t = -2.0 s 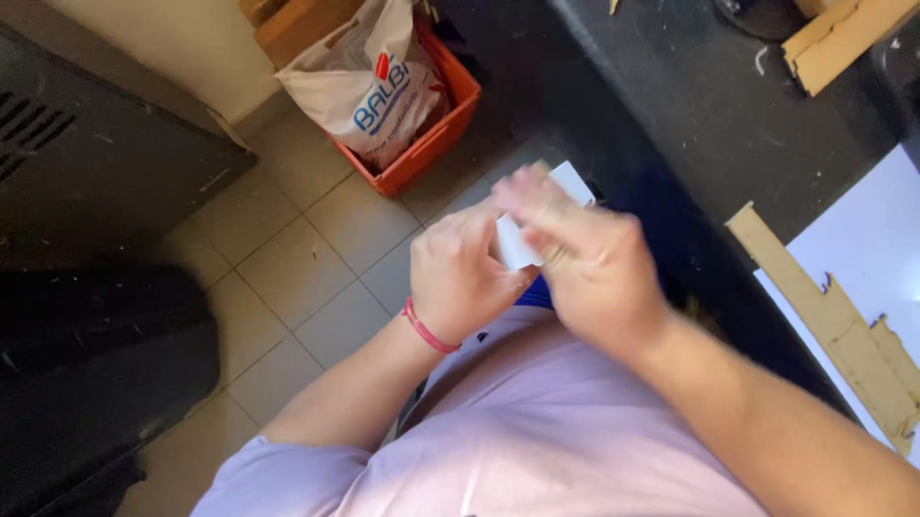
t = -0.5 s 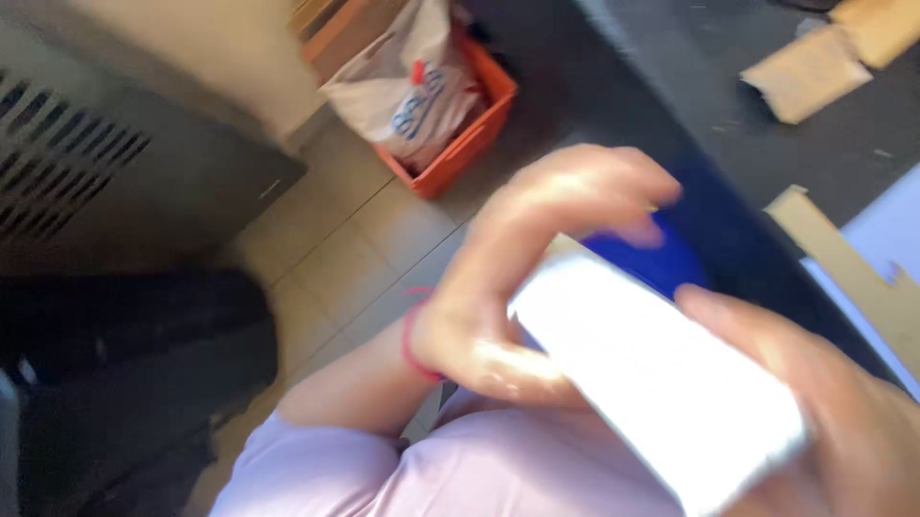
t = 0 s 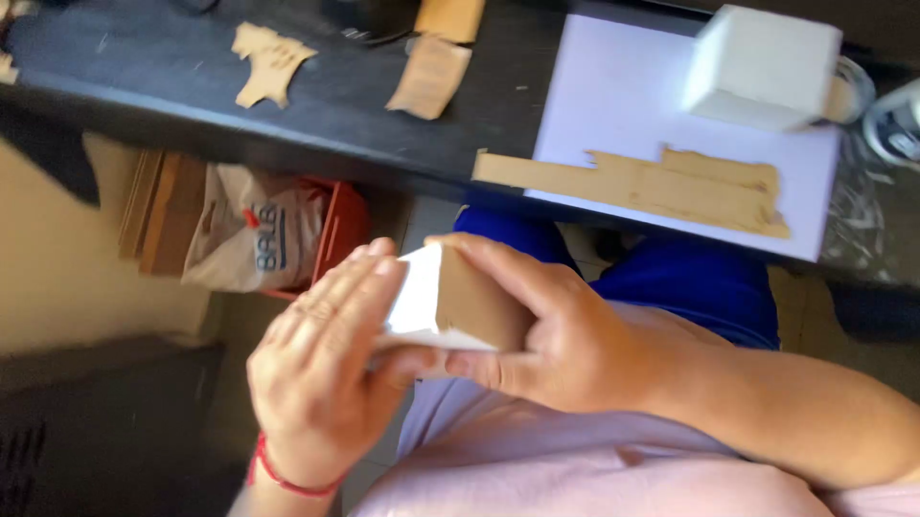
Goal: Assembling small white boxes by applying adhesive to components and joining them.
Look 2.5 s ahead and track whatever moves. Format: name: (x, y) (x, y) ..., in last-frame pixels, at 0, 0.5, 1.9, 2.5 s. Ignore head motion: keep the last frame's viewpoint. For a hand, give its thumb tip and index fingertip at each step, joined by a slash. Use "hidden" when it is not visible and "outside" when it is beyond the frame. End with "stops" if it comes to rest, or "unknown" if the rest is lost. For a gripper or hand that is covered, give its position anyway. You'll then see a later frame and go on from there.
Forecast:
white hinged wooden box: (448, 299) (656, 250) (758, 335) (725, 189)
left hand: (427, 360)/(396, 271) (633, 328)/(547, 178) (875, 451)/(786, 261) (698, 200)/(669, 129)
right hand: (454, 368)/(451, 245) (721, 247)/(737, 152) (786, 262)/(749, 190) (832, 197)/(816, 113)

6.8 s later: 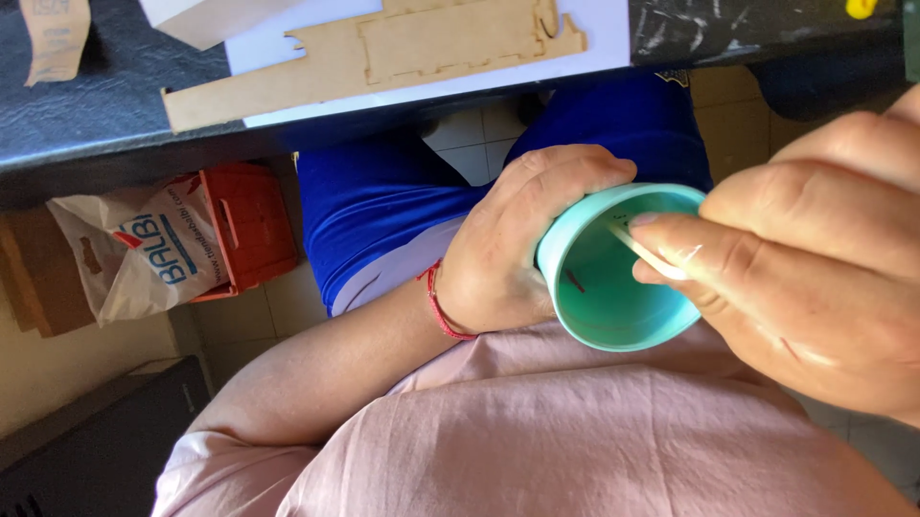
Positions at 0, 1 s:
flat wooden paintbrush: (658, 258) (638, 316)
right hand: (642, 232)/(639, 221) (625, 314)/(633, 302)

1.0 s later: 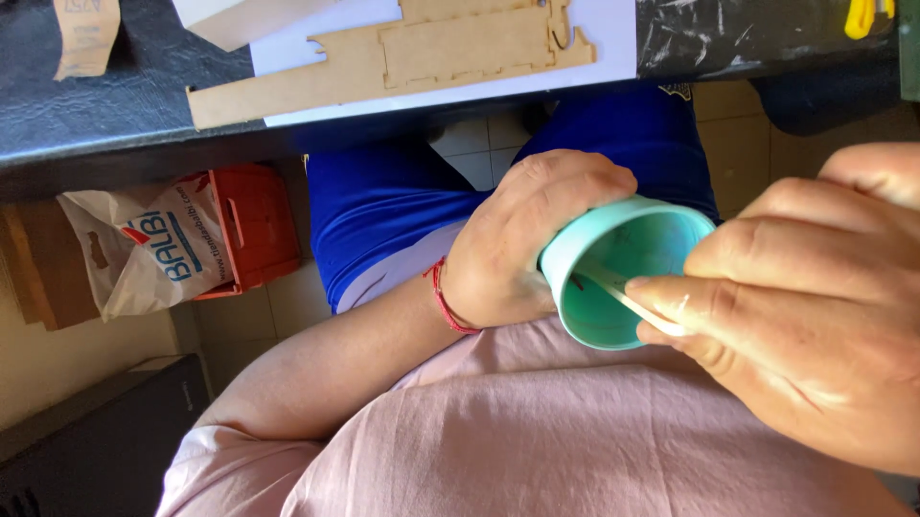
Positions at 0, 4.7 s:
flat wooden paintbrush: (647, 309) (706, 246)
left hand: (628, 271)/(619, 189) (625, 338)/(633, 191)
right hand: (634, 306)/(642, 296) (783, 314)/(758, 259)

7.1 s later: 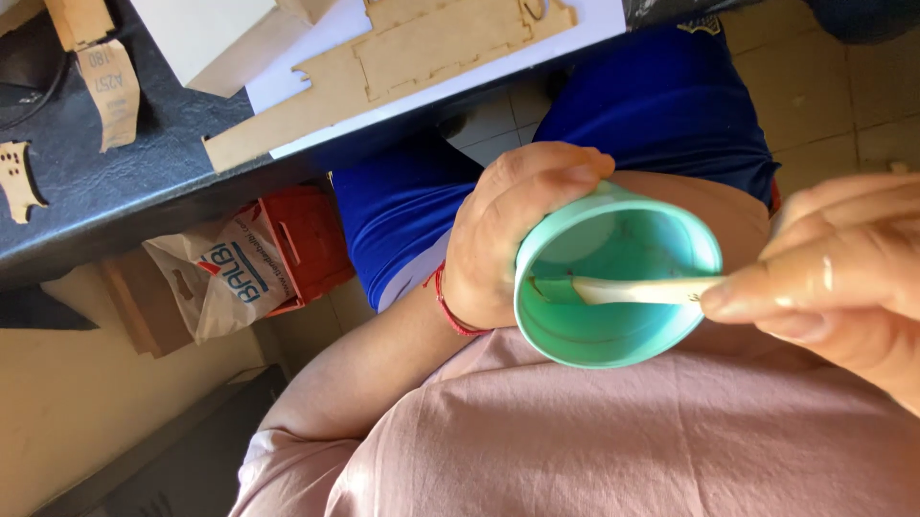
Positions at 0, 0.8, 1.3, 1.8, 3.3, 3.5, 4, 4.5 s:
mint green plastic cup: (618, 276) (630, 286) (632, 278) (634, 282) (636, 283) (643, 282) (634, 263) (619, 250)
flat wooden paintbrush: (668, 292) (726, 283) (722, 292) (685, 296) (714, 309) (709, 306) (717, 254) (683, 276)
left hand: (597, 275)/(584, 180) (611, 266)/(603, 194) (601, 267)/(599, 190) (608, 258)/(602, 193) (605, 252)/(605, 189) (618, 246)/(613, 190) (609, 239)/(605, 171) (615, 274)/(574, 160)
right hand: (775, 313)/(700, 299) (808, 273)/(725, 240) (819, 300)/(734, 277) (727, 377)/(661, 345) (771, 338)/(691, 315) (775, 335)/(706, 305) (753, 330)/(701, 286) (746, 330)/(674, 309)

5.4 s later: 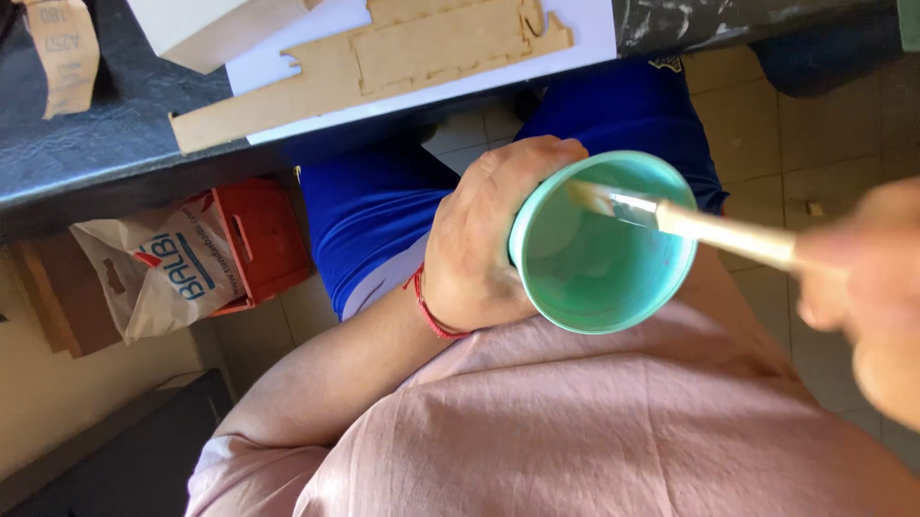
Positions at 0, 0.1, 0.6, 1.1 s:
mint green plastic cup: (604, 241) (599, 244) (599, 250) (602, 263)
flat wooden paintbrush: (719, 233) (720, 219) (692, 239) (677, 258)
right hand: (814, 282)/(807, 298) (860, 222)/(795, 207) (833, 220)/(764, 213) (769, 248)/(705, 235)

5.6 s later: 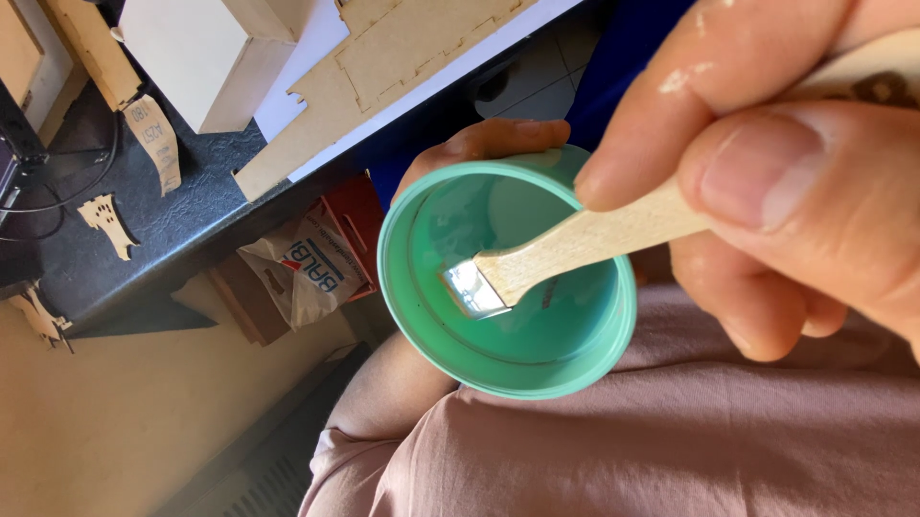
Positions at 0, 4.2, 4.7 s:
mint green plastic cup: (507, 273) (556, 292) (522, 299)
flat wooden paintbrush: hidden (707, 317) (716, 278)
left hand: (487, 164)/(496, 161) (517, 247)/(494, 187) (481, 248)/(459, 201)

